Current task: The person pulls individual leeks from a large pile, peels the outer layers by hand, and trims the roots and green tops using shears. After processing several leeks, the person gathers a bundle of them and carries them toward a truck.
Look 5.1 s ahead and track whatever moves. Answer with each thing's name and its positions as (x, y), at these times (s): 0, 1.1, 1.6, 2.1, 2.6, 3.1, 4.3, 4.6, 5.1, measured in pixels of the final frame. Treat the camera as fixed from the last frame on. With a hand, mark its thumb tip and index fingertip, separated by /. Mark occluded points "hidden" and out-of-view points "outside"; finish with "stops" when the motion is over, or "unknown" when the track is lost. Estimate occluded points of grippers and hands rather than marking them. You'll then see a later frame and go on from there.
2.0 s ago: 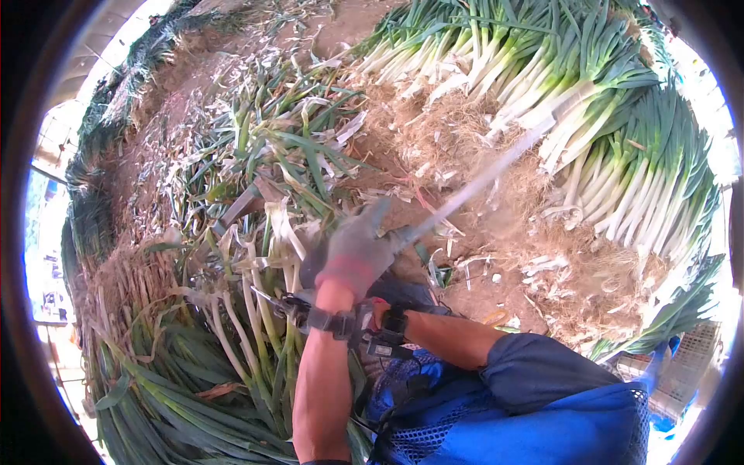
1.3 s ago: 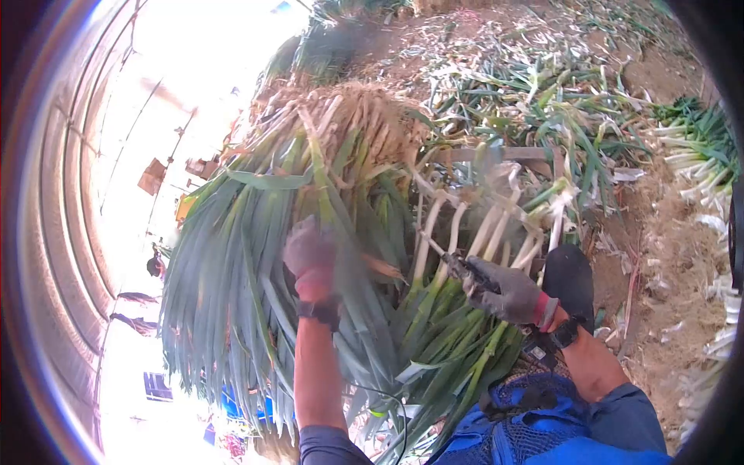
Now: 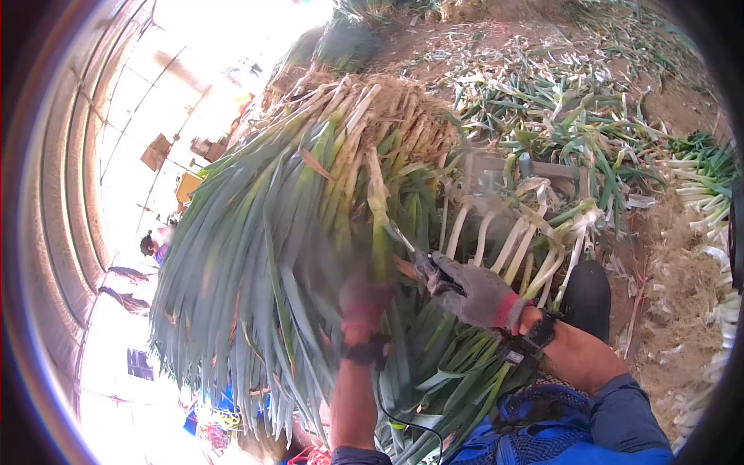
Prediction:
black-handled trimming tool with metal tip: (428, 266) (426, 246) (494, 255) (447, 278) (404, 260) (375, 160) (401, 189) (456, 250) (477, 242)
leek with tan outer skin: (380, 238) (400, 260) (466, 301) hidden hidden hidden hidden hidden hidden
thick leek with long green leaves: hidden hidden (325, 182) (346, 245) (360, 240) (355, 226) (368, 240) (392, 251) (428, 261)
left hand: (394, 282)/(370, 252) (410, 297)/(382, 276) (312, 241)/(296, 212) (369, 352)/(353, 336) (386, 290)/(364, 265) (367, 237)/(341, 213) (378, 255)/(370, 238) (398, 268)/(386, 253) (433, 268)/(417, 258)
right hand: (440, 286)/(436, 263) (438, 264)/(430, 240) (496, 273)/(495, 247) (464, 306)/(449, 278) (422, 280)/(414, 252) (381, 167)/(381, 150) (411, 207)/(401, 186) (475, 272)/(462, 240) (489, 269)/(480, 239)

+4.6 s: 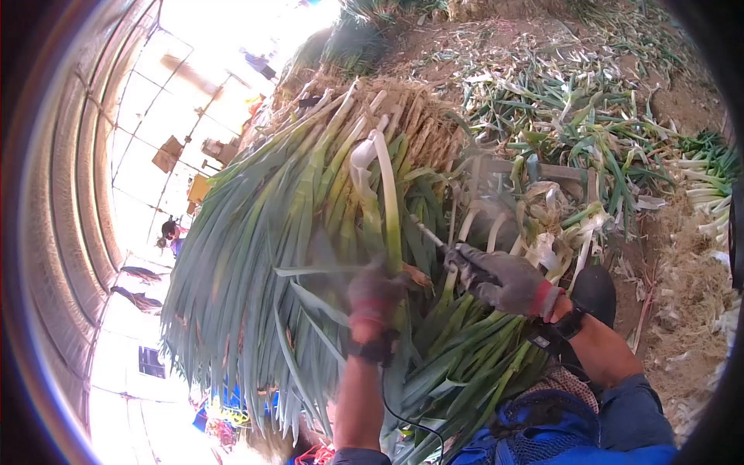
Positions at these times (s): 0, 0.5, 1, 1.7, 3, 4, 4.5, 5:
black-handled trimming tool with metal tip: (457, 258) (478, 250) (497, 229) (463, 277) (424, 204) (419, 196) (421, 190) (422, 201)
thick leek with long green leaves: (394, 258) (430, 268) (477, 294) (466, 294) hidden hidden hidden hidden
thick leek with pale stalk: hidden hidden (331, 174) (325, 206) (395, 233) (393, 251) (395, 252) (397, 260)
left hand: (402, 274)/(390, 259) (437, 274)/(421, 264) (482, 305)/(480, 287) (331, 236)/(319, 219) (392, 254)/(383, 236) (400, 283)/(385, 266) (404, 284)/(389, 268) (405, 293)/(390, 275)
right hand: (475, 281)/(463, 248) (490, 277)/(482, 247) (504, 253)/(503, 227) (477, 296)/(467, 270) (429, 218)/(428, 202) (423, 203)/(424, 189) (425, 198)/(426, 182) (430, 216)/(430, 194)

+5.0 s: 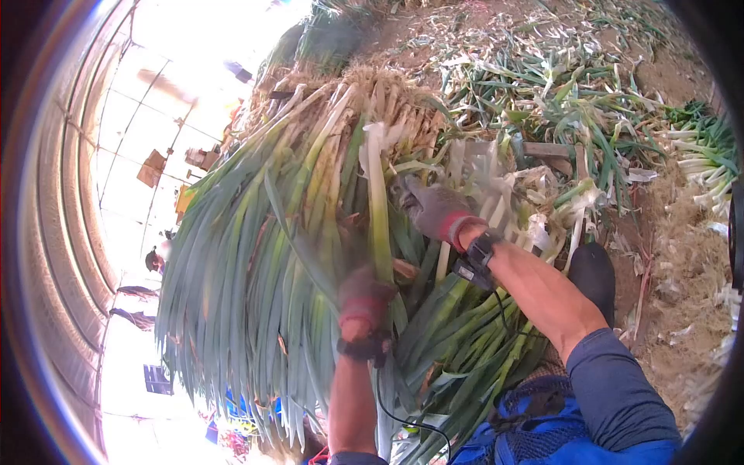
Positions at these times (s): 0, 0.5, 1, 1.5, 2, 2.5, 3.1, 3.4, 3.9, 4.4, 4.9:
black-handled trimming tool with metal tip: (402, 192) (460, 259) (469, 220) (459, 268) (430, 277) (429, 276) (385, 265) (371, 198) (387, 230) (457, 246) (435, 241)
thick leek with pale stalk: (381, 256) (389, 263) (470, 286) (450, 284) (450, 284) hidden hidden hidden hidden hidden hidden
slender leek with loose skin: hidden hidden hidden (292, 203) (298, 188) (317, 194) (338, 250) (337, 247) (345, 248) (406, 272) (442, 277)
left hand: (393, 288)/(377, 271) (403, 288)/(387, 276) (462, 315)/(451, 293) (300, 222)/(290, 213) (304, 194)/(287, 185) (319, 205)/(303, 204) (344, 258)/(328, 255) (345, 259)/(330, 254) (350, 266)/(337, 253) (413, 287)/(400, 278) (450, 300)/(436, 285)
right hand: (411, 207)/(410, 183) (479, 287)/(466, 251) (484, 233)/(478, 206) (473, 291)/(462, 264) (445, 300)/(432, 272) (448, 296)/(436, 272) (398, 285)/(387, 262) (374, 210)/(374, 190) (396, 247)/(389, 226) (466, 267)/(464, 234) (450, 262)/(442, 232)

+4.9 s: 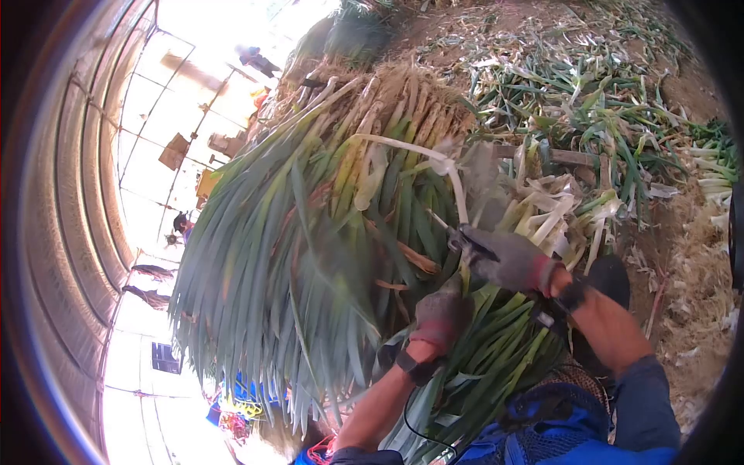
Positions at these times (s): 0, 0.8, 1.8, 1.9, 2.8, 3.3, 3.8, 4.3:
black-handled trimming tool with metal tip: (460, 239) (518, 227) (508, 233) (508, 229) (540, 226) (432, 229) (399, 187) (439, 248)
slender leek with loose skin: (464, 277) (481, 294) hidden hidden hidden hidden hidden hidden
slender green-topped leek: hidden (340, 213) (353, 209) (354, 212) (461, 306) (459, 314) stops
leek with yellowish sheath: hidden hidden hidden hidden hidden (343, 211) (353, 203) (356, 194)
left hand: (470, 300)/(457, 284) (353, 232)/(335, 214) (366, 234)/(355, 225) (371, 236)/(359, 225) (437, 272)/(428, 261) (341, 236)/(334, 228) (355, 220)/(342, 211) (355, 219)/(346, 214)
right hand: (474, 262)/(467, 231) (517, 241)/(516, 209) (514, 255)/(512, 220) (513, 253)/(511, 220) (538, 242)/(536, 210) (448, 261)/(438, 226) (407, 207)/(407, 181) (454, 271)/(446, 241)

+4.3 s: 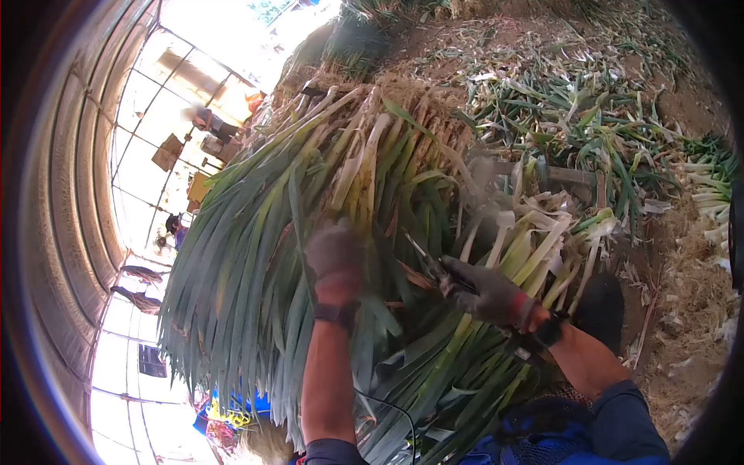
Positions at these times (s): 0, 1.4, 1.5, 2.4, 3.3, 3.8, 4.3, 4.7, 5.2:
black-handled trimming tool with metal tip: (439, 269) (411, 268) (412, 233) (420, 187) (432, 200) (493, 278) (486, 268) (439, 287) (419, 289)
leek with yellowish sheath: (355, 209) (369, 224) (369, 223) (378, 226) (384, 219) (442, 252) (493, 271) hidden hidden
large leek with split stalk: hidden hidden hidden hidden hidden (374, 213) (366, 224) (373, 256) (377, 260)
left hand: (353, 235)/(344, 230) (369, 253)/(350, 238) (367, 253)/(349, 239) (370, 250)/(354, 237) (375, 250)/(360, 243) (431, 282)/(423, 282) (370, 231)/(347, 220) (381, 267)/(370, 253) (382, 269)/(370, 256)
right hand: (454, 292)/(446, 261) (423, 290)/(422, 255) (423, 260)/(423, 230) (420, 202)/(425, 177) (436, 215)/(435, 191) (510, 309)/(504, 269) (504, 298)/(497, 259) (468, 312)/(450, 275) (434, 310)/(423, 283)

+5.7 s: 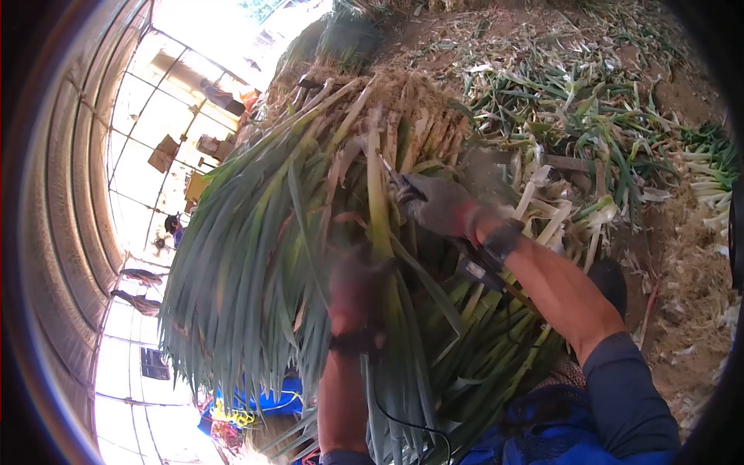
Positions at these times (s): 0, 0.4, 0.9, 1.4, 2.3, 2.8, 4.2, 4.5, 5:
black-handled trimming tool with metal tip: (402, 186) (398, 159) (446, 254) (469, 303) (443, 234) (498, 260) (569, 113) (548, 220) (462, 265)
large leek with split stalk: (381, 246) (386, 239) (396, 253) (395, 264) (394, 250) (410, 242) (524, 306) (508, 257) (508, 257)
leek with dirty brown stalk: hidden hidden hidden hidden hidden hidden (400, 212) (400, 212) (405, 235)
left hand: (388, 262)/(370, 248) (400, 265)/(378, 245) (397, 275)/(392, 260) (390, 269)/(388, 256) (417, 277)/(393, 268) (436, 271)/(416, 231) (522, 346)/(513, 305) (472, 255)/(462, 227) (412, 265)/(392, 252)
right hand: (405, 195)/(407, 180) (398, 166)/(402, 156) (465, 277)/(449, 247) (496, 334)/(477, 291) (455, 257)/(445, 223) (521, 297)/(504, 247) (562, 123)/(567, 115) (553, 237)/(548, 212) (476, 294)/(466, 263)

